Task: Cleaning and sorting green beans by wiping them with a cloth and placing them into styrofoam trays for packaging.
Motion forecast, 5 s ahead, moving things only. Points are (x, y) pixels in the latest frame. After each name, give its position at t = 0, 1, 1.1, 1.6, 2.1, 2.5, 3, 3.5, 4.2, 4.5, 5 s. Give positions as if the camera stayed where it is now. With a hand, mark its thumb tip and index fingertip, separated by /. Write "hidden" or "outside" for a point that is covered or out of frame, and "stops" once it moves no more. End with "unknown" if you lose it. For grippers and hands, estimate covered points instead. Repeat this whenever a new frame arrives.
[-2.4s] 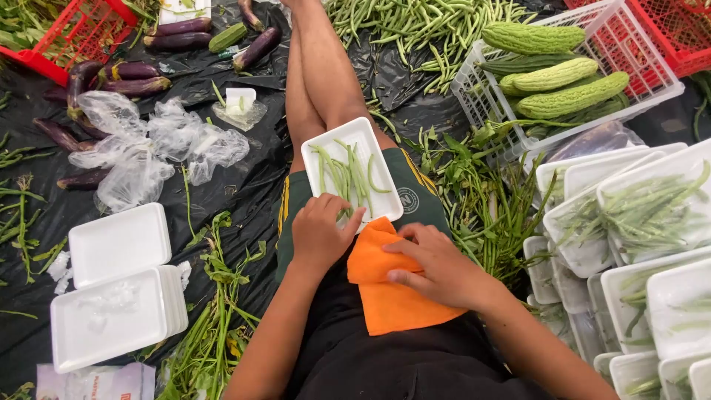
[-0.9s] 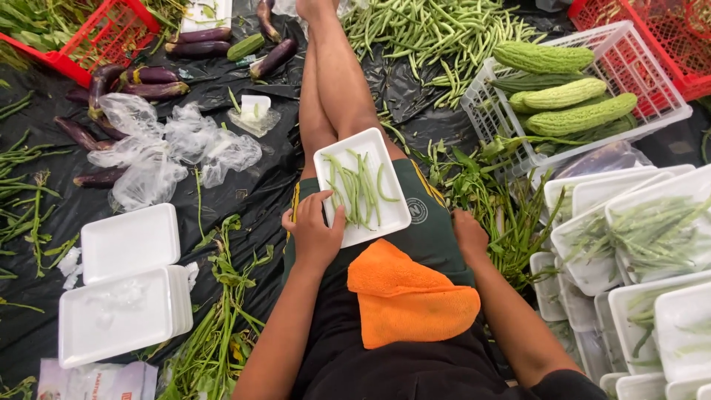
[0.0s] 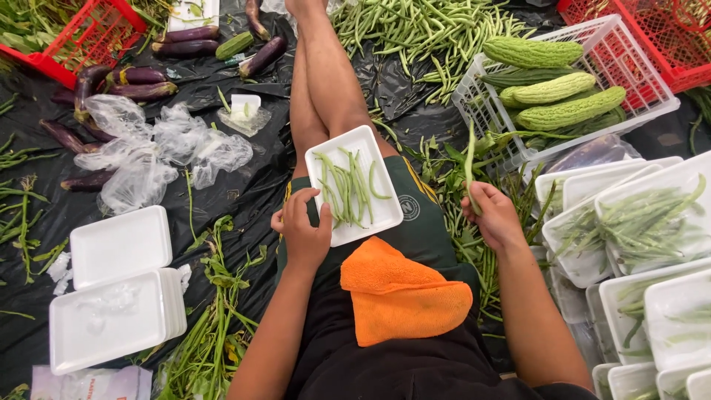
orange cloth: (400, 292) (400, 292) (400, 292) (399, 295) (422, 225) (398, 240) (412, 239) (459, 214) (447, 298) (434, 299) (416, 310)
long green bean: (470, 167) (335, 220) (332, 216) (293, 206) (353, 220) hidden hidden hidden (366, 264) (358, 270) (315, 273)
left hand: (323, 202)/(319, 190) (354, 220)/(354, 220) (351, 217)/(351, 217) (286, 201)/(285, 182) (352, 215)/(361, 195) (391, 253)/(402, 221) (394, 256)/(380, 282) (369, 263)/(377, 228) (371, 271)/(378, 245) (386, 265)/(386, 238) (393, 265)/(392, 255)
right hand: (473, 185)/(466, 185) (403, 236)/(390, 235) (399, 240)/(386, 235) (414, 296)/(394, 266) (451, 214)/(440, 180) (413, 237)/(405, 202) (434, 207)/(435, 213) (502, 187)/(501, 177) (435, 252)/(421, 232) (423, 255)/(416, 250) (407, 267)/(402, 264)

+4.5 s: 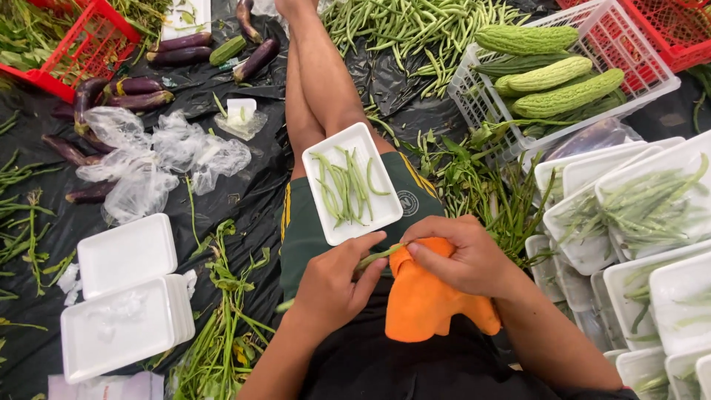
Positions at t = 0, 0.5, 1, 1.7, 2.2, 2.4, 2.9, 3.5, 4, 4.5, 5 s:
orange cloth: (431, 296) (414, 307) (411, 299) (424, 304) (442, 314) (442, 319) (421, 331) (422, 320) (496, 244) (459, 229) (384, 241)
long green bean: (353, 269) (311, 272) (312, 279) (310, 273) (312, 278) (315, 279) (309, 273) (337, 270) (314, 272) (335, 253) (336, 259)
left hand: (381, 263)/(379, 236) (387, 262)/(386, 252) (386, 253)/(384, 247) (385, 271)/(385, 266) (388, 317)/(383, 314) (379, 322)/(376, 320) (384, 302)/(373, 306) (356, 274)/(349, 266) (285, 221)/(290, 217) (317, 209)/(322, 209) (379, 258)/(382, 254)
right hand: (417, 251)/(411, 247) (402, 264)/(397, 261) (396, 252)/(402, 260) (402, 269)/(410, 270) (406, 316)/(412, 310) (409, 322)/(409, 319) (402, 303)/(407, 303) (399, 270)/(408, 281) (486, 201)/(492, 183) (479, 223)/(491, 173) (421, 295)/(410, 279)

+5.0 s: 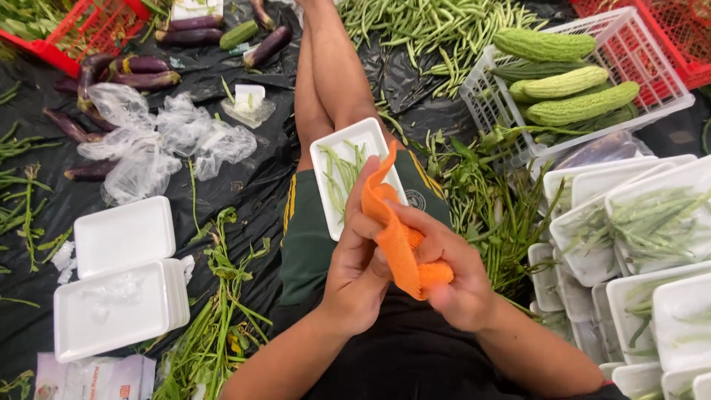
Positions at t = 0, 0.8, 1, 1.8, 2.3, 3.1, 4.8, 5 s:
orange cloth: (398, 236) (399, 235) (421, 229) (392, 248) (388, 249) (406, 257) (436, 197) (335, 235)
long green bean: (346, 251) (352, 268) (347, 265) hidden hidden (407, 290) (356, 217) (315, 171)
left hand: (394, 253)/(397, 248) (320, 312)/(306, 314) (266, 308)/(272, 308) (430, 316)/(429, 315) (445, 348)/(431, 352) (415, 277)/(419, 276) (337, 193)/(356, 174) (313, 186)/(328, 169)
right hand: (434, 293)/(421, 275) (394, 269)/(387, 240) (443, 249)/(446, 208) (392, 322)/(405, 265) (401, 297)/(406, 267) (402, 296)/(405, 250) (442, 233)/(464, 194) (358, 293)/(359, 270)

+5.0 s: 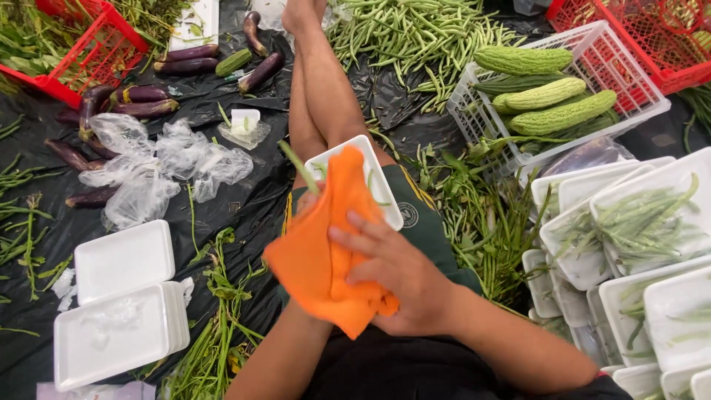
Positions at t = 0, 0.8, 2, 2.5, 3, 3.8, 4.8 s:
orange cloth: (331, 247) (462, 214) (416, 230) (349, 258) (370, 269) (362, 292) (449, 210)
long green bean: (311, 187) (331, 230) (304, 248) (314, 222) (350, 214) (289, 220) (350, 245)
left hand: (309, 201)/(324, 185) (311, 206)/(334, 202) (289, 233)/(306, 219) (313, 241)/(324, 229) (331, 236)/(353, 232) (282, 222)/(292, 224) (338, 236)/(347, 229)
right hand: (354, 303)/(353, 279) (455, 278)/(462, 230) (441, 275)/(474, 243) (385, 313)/(397, 276) (381, 299)/(384, 229) (380, 313)/(361, 272) (465, 219)/(437, 192)

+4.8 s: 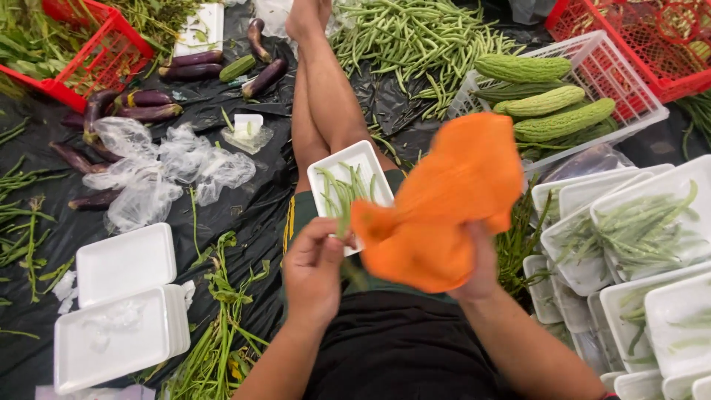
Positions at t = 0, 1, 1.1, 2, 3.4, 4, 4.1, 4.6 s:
orange cloth: (444, 211) (384, 270) (382, 274) (354, 266) (424, 236) (425, 224) (439, 221) (496, 223)
long green bean: (345, 247) (286, 237) (286, 238) (291, 205) (440, 211) (386, 238) (392, 238) (302, 284)
left hand: (334, 238)/(343, 231) (288, 236)/(323, 222) (277, 235)/(309, 217) (311, 223)/(313, 220) (376, 251)/(381, 237) (360, 277)/(365, 264) (355, 282)/(360, 267) (278, 271)/(271, 255)
right hand: (460, 220)/(432, 194) (384, 290)/(383, 252) (386, 297)/(383, 259) (359, 293)/(356, 267) (409, 240)/(421, 204) (424, 227)/(430, 197) (440, 221)/(441, 191) (509, 221)/(509, 193)

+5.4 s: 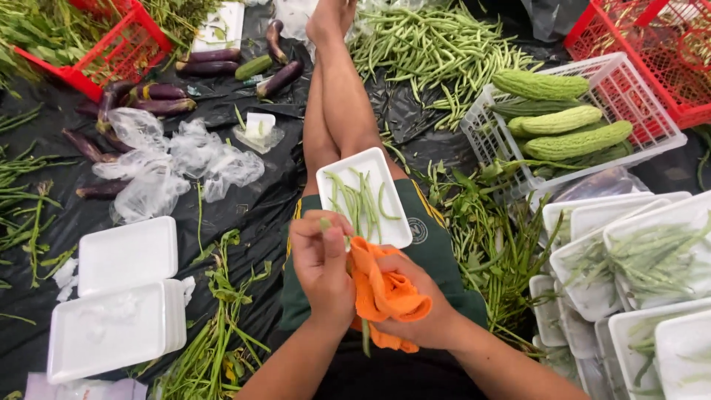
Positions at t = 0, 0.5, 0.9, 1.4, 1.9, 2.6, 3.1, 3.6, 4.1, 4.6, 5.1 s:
orange cloth: (384, 291) (404, 285) (370, 305) (392, 286) (402, 311) (428, 292) stops
long green bean: (349, 256) (366, 240) (300, 232) (333, 225) (316, 209) (364, 195) (370, 187) (389, 202) stops
left hand: (338, 231)/(333, 231) (373, 247)/(370, 230) (301, 233)/(298, 214) (336, 235)/(356, 226) (302, 201)/(307, 185) (366, 180)/(356, 182) (357, 174)/(355, 170) (360, 187)/(353, 182) (322, 208)/(328, 222) (345, 220)/(332, 228) (335, 218)/(327, 220)
right hand: (368, 320)/(367, 273) (382, 303)/(377, 265) (372, 328)/(355, 295) (375, 310)/(370, 267) (413, 333)/(384, 312) (430, 305)/(431, 300) (426, 301)/(426, 296) (426, 305)/(421, 295) (422, 300)/(426, 294) stops

